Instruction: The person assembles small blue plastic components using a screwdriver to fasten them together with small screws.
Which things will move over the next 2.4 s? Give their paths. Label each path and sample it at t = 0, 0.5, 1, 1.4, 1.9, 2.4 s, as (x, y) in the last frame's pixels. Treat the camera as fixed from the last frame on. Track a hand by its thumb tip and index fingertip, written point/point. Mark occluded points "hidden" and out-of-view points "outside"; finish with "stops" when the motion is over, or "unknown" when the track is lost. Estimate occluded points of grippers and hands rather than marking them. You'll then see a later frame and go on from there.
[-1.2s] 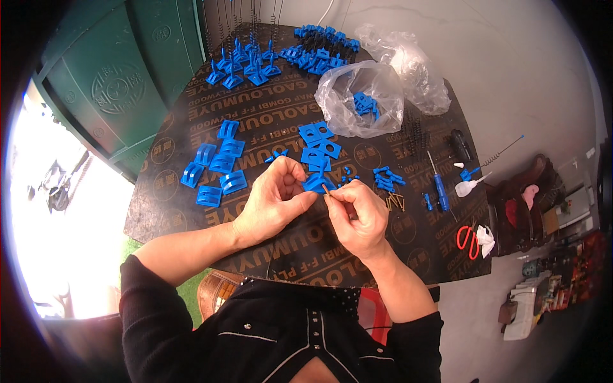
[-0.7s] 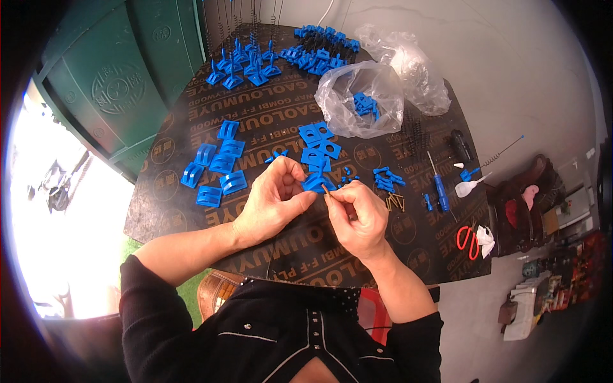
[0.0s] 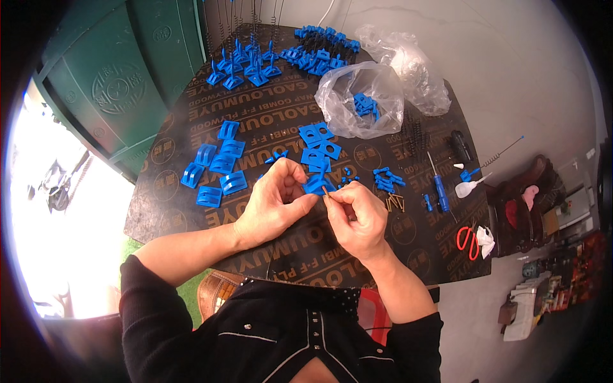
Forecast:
left hand: (312, 201)/(303, 181) (312, 200)/(302, 175) (304, 181)/(307, 159) (305, 185)/(310, 167) (306, 192)/(309, 178) (305, 197)/(310, 185)
right hand: (328, 198)/(336, 200) (327, 198)/(336, 200) (330, 192)/(335, 192) (331, 192)/(336, 190) (329, 191)/(331, 191) (330, 186)/(325, 192)

